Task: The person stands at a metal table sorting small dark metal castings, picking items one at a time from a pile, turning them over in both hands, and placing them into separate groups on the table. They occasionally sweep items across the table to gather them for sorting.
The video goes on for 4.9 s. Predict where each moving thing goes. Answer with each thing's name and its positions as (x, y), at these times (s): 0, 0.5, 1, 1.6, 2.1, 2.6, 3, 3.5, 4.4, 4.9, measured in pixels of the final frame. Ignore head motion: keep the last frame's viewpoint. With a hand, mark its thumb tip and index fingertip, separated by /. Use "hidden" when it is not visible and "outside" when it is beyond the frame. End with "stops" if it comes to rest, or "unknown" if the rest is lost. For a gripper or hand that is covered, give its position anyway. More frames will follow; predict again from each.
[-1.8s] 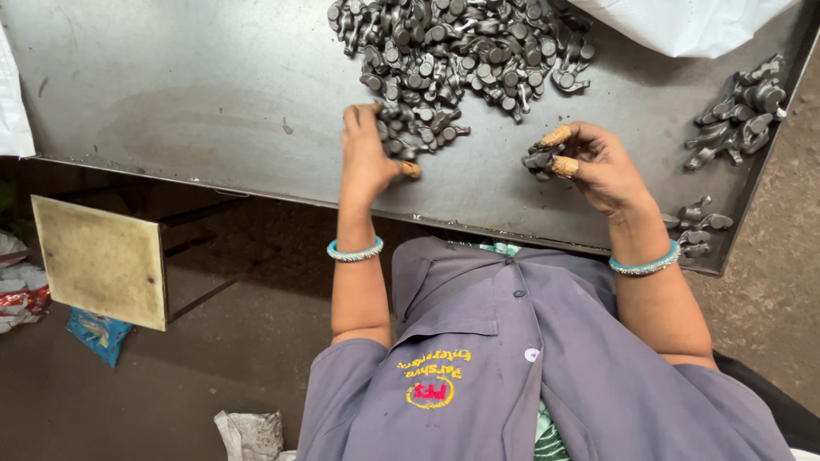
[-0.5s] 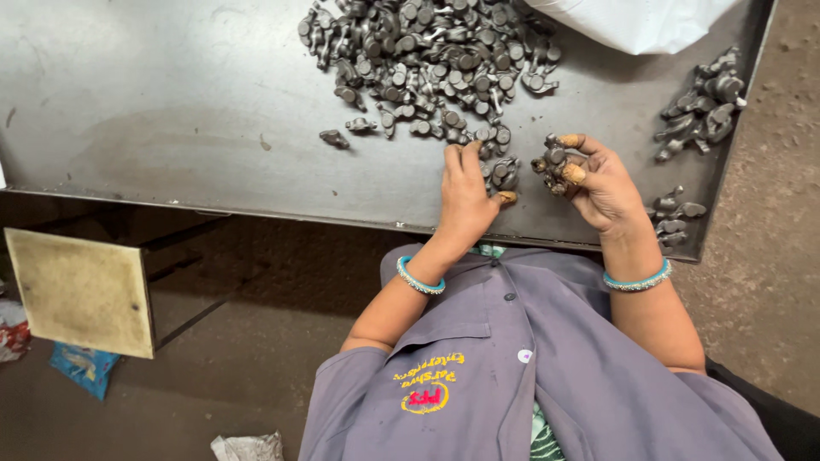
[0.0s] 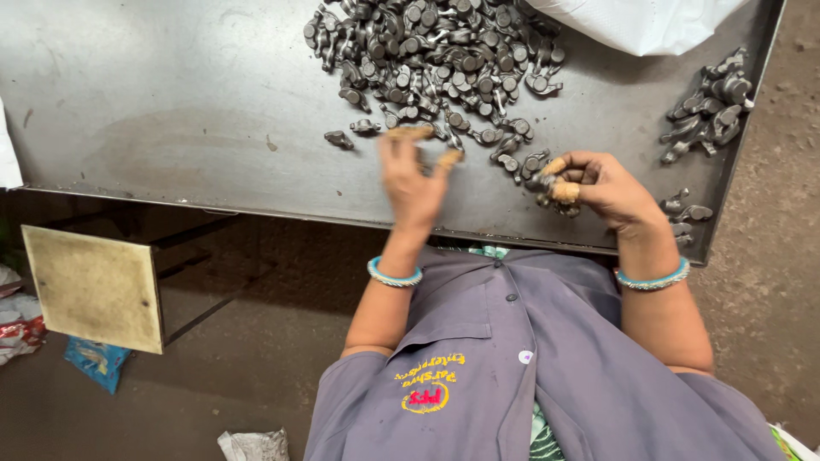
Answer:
dark metal casting: (338, 140) (346, 149) (456, 167) (508, 177) hidden hidden hidden hidden hidden hidden
dark metal casting: hidden hidden hidden hidden hidden (527, 165) (531, 177) (567, 86) hidden hidden
left hand: (457, 155)/(425, 129) (377, 148)/(347, 134) (470, 164)/(462, 143) (510, 162)/(510, 152) (463, 150)/(462, 141) (513, 189)/(500, 158) (510, 177)/(510, 168) (468, 164)/(457, 151) (452, 159)/(448, 141) (451, 156)/(452, 138)
right hand: (556, 187)/(546, 172) (526, 155)/(511, 132) (529, 156)/(537, 140) (549, 170)/(538, 164) (522, 150)/(538, 120) (534, 151)/(546, 136) (544, 162)/(541, 159) (556, 115)/(573, 90) (553, 155)/(545, 136) (559, 180)/(550, 168)

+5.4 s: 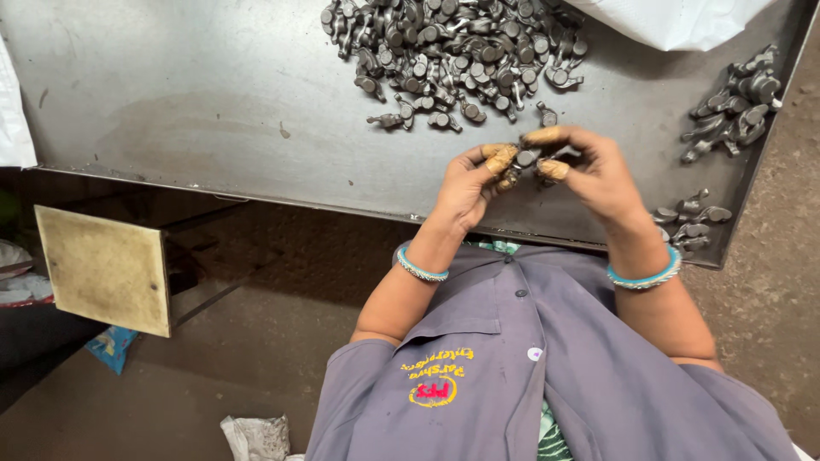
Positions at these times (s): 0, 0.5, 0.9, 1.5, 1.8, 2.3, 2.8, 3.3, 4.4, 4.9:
dark metal casting: (443, 122) (443, 122) (449, 122) (494, 144) hidden hidden hidden hidden hidden hidden
dark metal casting: hidden hidden hidden (535, 151) (545, 157) (544, 166) (617, 68) hidden hidden hidden
left hand: (508, 148)/(514, 141) (507, 154)/(515, 146) (459, 147)/(454, 97) (498, 164)/(494, 120) (540, 189)/(521, 149) (525, 174)/(521, 147) (509, 162)/(506, 148) (501, 155)/(498, 146) (505, 178)/(496, 166) (487, 148)/(485, 128)
right hand: (549, 164)/(542, 136) (543, 165)/(552, 158) (496, 158)/(509, 134) (551, 148)/(568, 127) (566, 158)/(586, 135) (560, 163)/(557, 148) (599, 99)/(620, 78) (550, 133)/(564, 107) (518, 149)/(519, 127) (534, 155)/(526, 129)

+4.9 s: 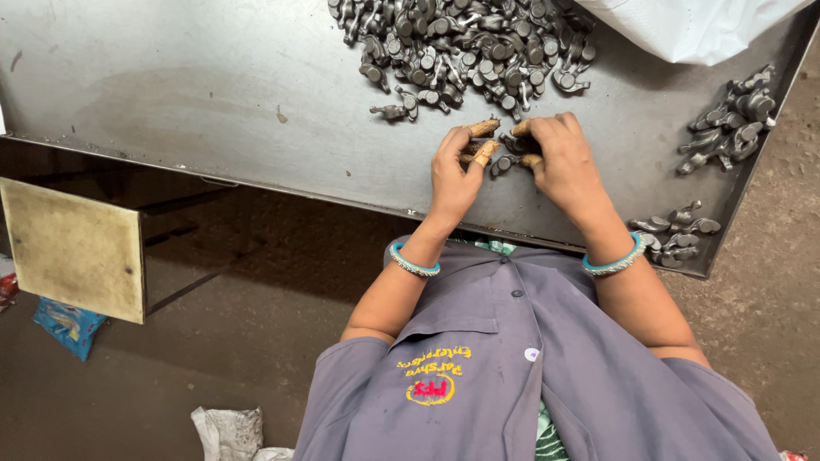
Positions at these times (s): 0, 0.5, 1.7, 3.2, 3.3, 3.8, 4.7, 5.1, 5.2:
dark metal casting: (511, 145) (530, 152) hidden hidden hidden hidden hidden hidden hidden
dark metal casting: (547, 174) (547, 174) (547, 174) (547, 174) (547, 174) (546, 161) (579, 169) hidden hidden
left hand: (485, 148)/(485, 128) (515, 155)/(515, 132) (444, 140)/(416, 88) (507, 165)/(504, 147) (501, 166)/(497, 144) (494, 186)/(488, 141) (498, 173)/(481, 135) (491, 173)/(479, 136) (491, 173)/(480, 135)
right hand: (531, 158)/(526, 132) (550, 151)/(545, 133) (536, 166)/(542, 146) (596, 143)/(605, 137) (625, 122)/(642, 109) (529, 172)/(554, 145) (590, 172)/(577, 156) (602, 139)/(633, 116) (560, 171)/(589, 144)

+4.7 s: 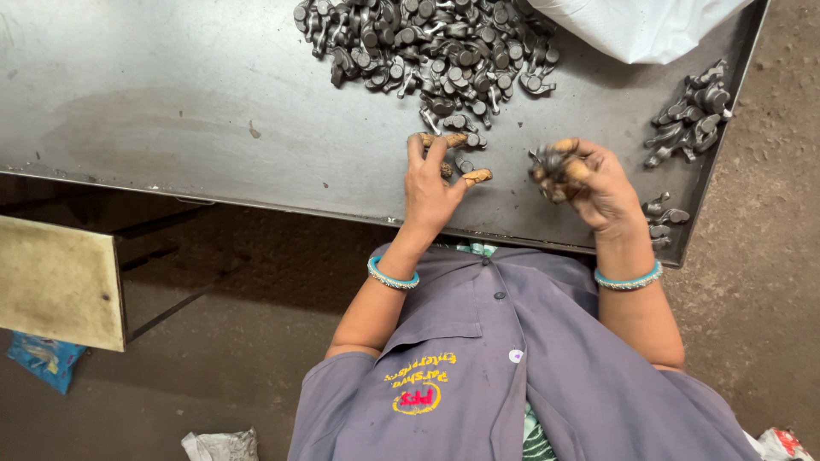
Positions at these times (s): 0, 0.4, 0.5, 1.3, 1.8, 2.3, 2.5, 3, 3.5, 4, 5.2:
dark metal casting: hidden (538, 165) (538, 165) (532, 197) hidden hidden hidden hidden hidden hidden hidden
dark metal casting: hidden hidden hidden hidden (505, 147) (521, 169) (518, 182) (552, 108) hidden hidden hidden
dark metal casting: hidden hidden hidden hidden (493, 174) (493, 174) (493, 174) (493, 174) (500, 173) (533, 180) hidden
left hand: (476, 175)/(457, 139) (469, 176)/(454, 140) (469, 175)/(456, 139) (486, 173)/(479, 143) (459, 161)/(461, 134) (504, 166)/(509, 152) (499, 161)/(502, 152) (454, 155)/(443, 124) (456, 164)/(460, 111) (481, 184)/(491, 142) (517, 193)/(509, 149)
right hand: (564, 169)/(551, 154) (573, 136)/(600, 113) (536, 169)/(561, 142) (548, 197)/(541, 184) (514, 162)/(512, 139) (532, 172)/(534, 147) (535, 176)/(528, 156) (563, 138)/(571, 115) (507, 182)/(515, 163) (546, 180)/(539, 168) (547, 170)/(551, 148)

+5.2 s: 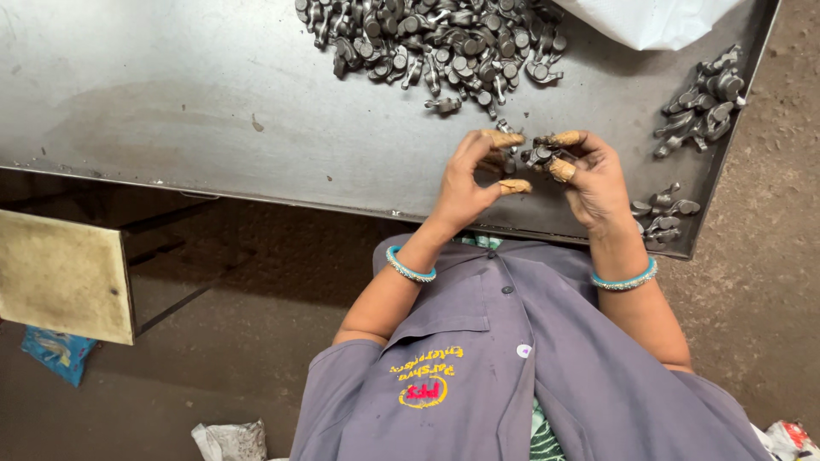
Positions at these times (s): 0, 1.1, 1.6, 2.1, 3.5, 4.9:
dark metal casting: (443, 105) (443, 105) (443, 105) (443, 105) (471, 117) hidden
dark metal casting: hidden (505, 132) (522, 148) (533, 159) hidden hidden
dark metal casting: hidden hidden hidden hidden (557, 159) (572, 151)
left hand: (523, 185)/(515, 140) (478, 152)/(470, 134) (502, 168)/(499, 145) (501, 150)/(502, 146) (478, 148)/(480, 90) (469, 165)/(463, 125)
right hand: (554, 161)/(558, 139) (496, 133)/(514, 112) (543, 143)/(555, 121) (532, 145)/(532, 140) (577, 148)/(561, 138) (587, 144)/(579, 130)

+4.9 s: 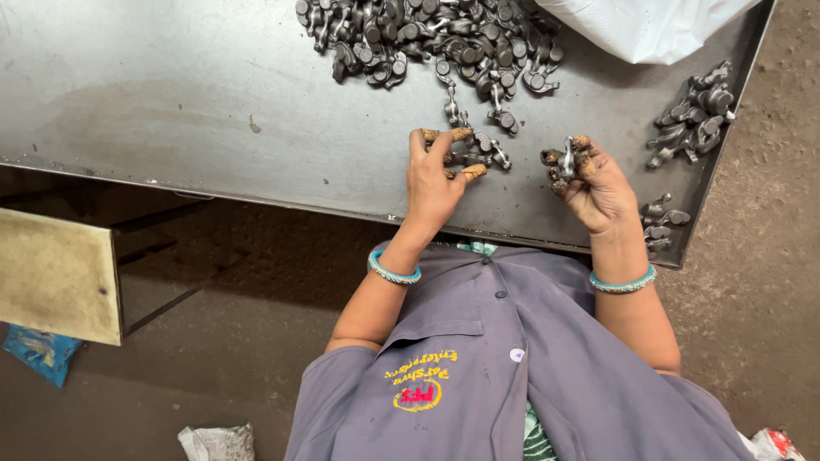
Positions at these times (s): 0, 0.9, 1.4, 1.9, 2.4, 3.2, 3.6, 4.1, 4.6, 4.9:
dark metal casting: hidden (512, 150) (537, 164) (576, 89) hidden hidden hidden hidden hidden hidden
dark metal casting: (505, 119) (505, 119) (505, 119) (505, 119) (528, 124) hidden hidden hidden hidden hidden
dark metal casting: hidden (483, 147) (483, 147) (483, 147) (483, 147) (480, 160) (484, 165) (514, 155) (514, 156) (514, 163)
left hand: (464, 171)/(460, 132) (457, 166)/(452, 133) (458, 166)/(456, 134) (464, 161)/(457, 144) (465, 161)/(457, 146) (457, 170)/(460, 157) (475, 175)/(470, 154) (496, 171)/(492, 154) (495, 172)/(494, 154) (496, 173)/(495, 160)
right hand: (581, 153)/(573, 139) (515, 161)/(530, 139) (556, 169)/(543, 150) (563, 130)/(572, 97) (527, 134)/(542, 112) (505, 134)/(514, 109) (501, 140)/(511, 123) (533, 159)/(548, 138) (534, 157)/(544, 135) (538, 153)/(537, 137)

